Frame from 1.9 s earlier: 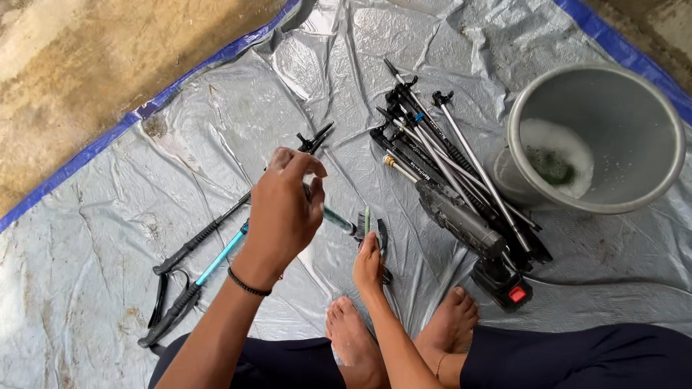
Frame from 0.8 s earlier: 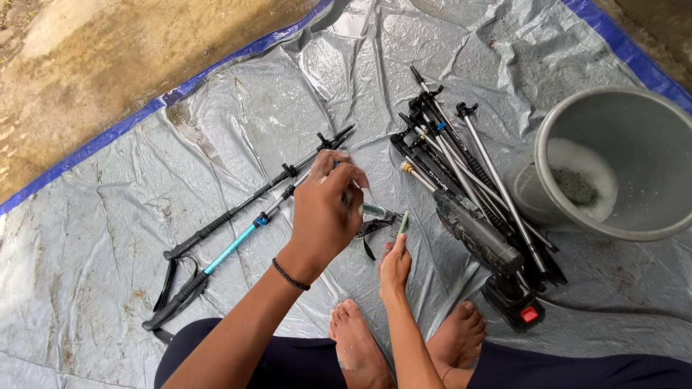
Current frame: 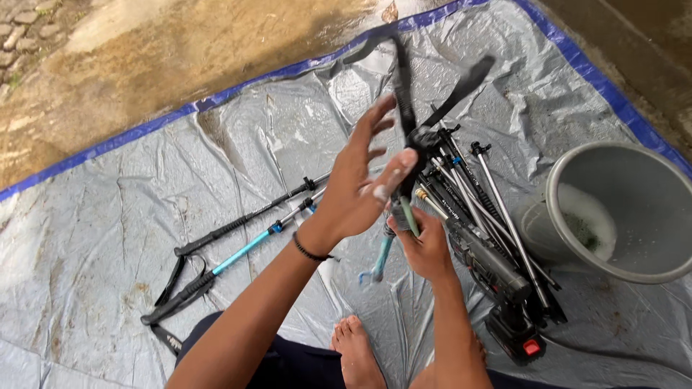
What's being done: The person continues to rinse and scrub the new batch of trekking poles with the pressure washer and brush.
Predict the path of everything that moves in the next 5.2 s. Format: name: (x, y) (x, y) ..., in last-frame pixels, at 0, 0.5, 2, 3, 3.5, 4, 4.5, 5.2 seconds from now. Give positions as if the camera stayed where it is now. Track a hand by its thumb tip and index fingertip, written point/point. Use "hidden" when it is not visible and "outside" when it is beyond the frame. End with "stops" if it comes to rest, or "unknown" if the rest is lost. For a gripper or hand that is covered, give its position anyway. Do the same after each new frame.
teal trekking pole with black grip and strap: (398, 205) (385, 231) (389, 261) (390, 265) (390, 267) (398, 258) (397, 258) hidden
green scrub brush: (409, 217) (393, 249) (399, 247) (401, 250) (402, 252) (413, 234) (404, 252) (399, 255)
left hand: (411, 164)/(394, 106) (432, 171)/(420, 136) (402, 191)/(384, 203) (404, 215)/(389, 215) (405, 207)/(398, 212) (412, 198)/(407, 205) (413, 194)/(400, 204) (405, 216)/(405, 210)
right hand: (397, 228)/(394, 224) (388, 247)/(381, 242) (405, 259)/(381, 278) (403, 261)/(383, 281) (409, 261)/(387, 280) (418, 252)/(400, 280) (407, 266)/(388, 287) (407, 265)/(393, 285)

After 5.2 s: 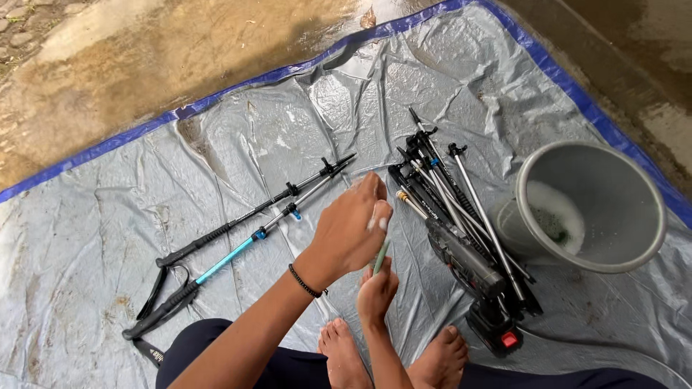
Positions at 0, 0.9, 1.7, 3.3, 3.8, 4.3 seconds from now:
green scrub brush: (381, 257) (402, 236) (394, 239) (398, 209) (381, 237) (384, 239)
left hand: (380, 219)/(380, 212) (381, 199)/(400, 207) (385, 194)/(387, 213) (390, 203)/(379, 211) (379, 189)/(380, 206) (368, 184)/(371, 200)
right hand: (389, 266)/(376, 286) (406, 256)/(388, 285) (401, 256)/(377, 278) (403, 257)/(401, 244) (390, 253)/(368, 268) (394, 249)/(369, 267)

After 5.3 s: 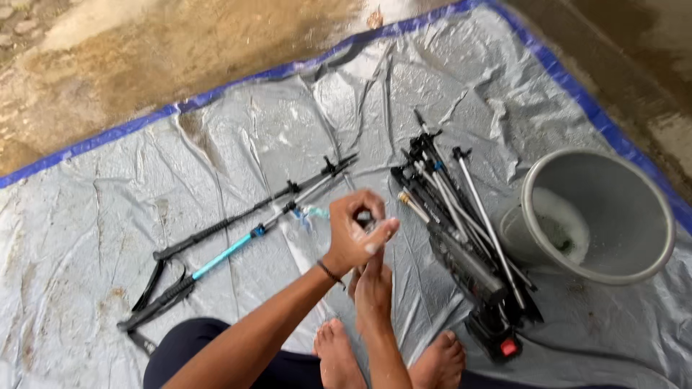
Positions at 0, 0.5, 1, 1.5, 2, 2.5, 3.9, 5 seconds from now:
teal trekking pole with black grip and strap: (359, 219) (364, 219) (360, 215) (375, 204) (377, 206) (363, 195) (364, 182) (368, 201)
green scrub brush: (377, 238) (374, 237) (377, 216) (387, 204) (382, 216) (377, 228) (385, 225) hidden
left hand: (391, 220)/(378, 223) (360, 188)/(362, 206) (352, 176)/(374, 189) (361, 172)/(377, 186) (352, 176)/(360, 177) (383, 176)/(351, 180) (387, 168)/(382, 183) (362, 179)/(364, 179)
right hand: (379, 243)/(366, 279) (380, 251)/(366, 279) (386, 225)/(364, 256) (388, 224)/(368, 240) (384, 233)/(363, 245) (379, 238)/(364, 260) (393, 224)/(366, 245) (578, 212)/(554, 212)

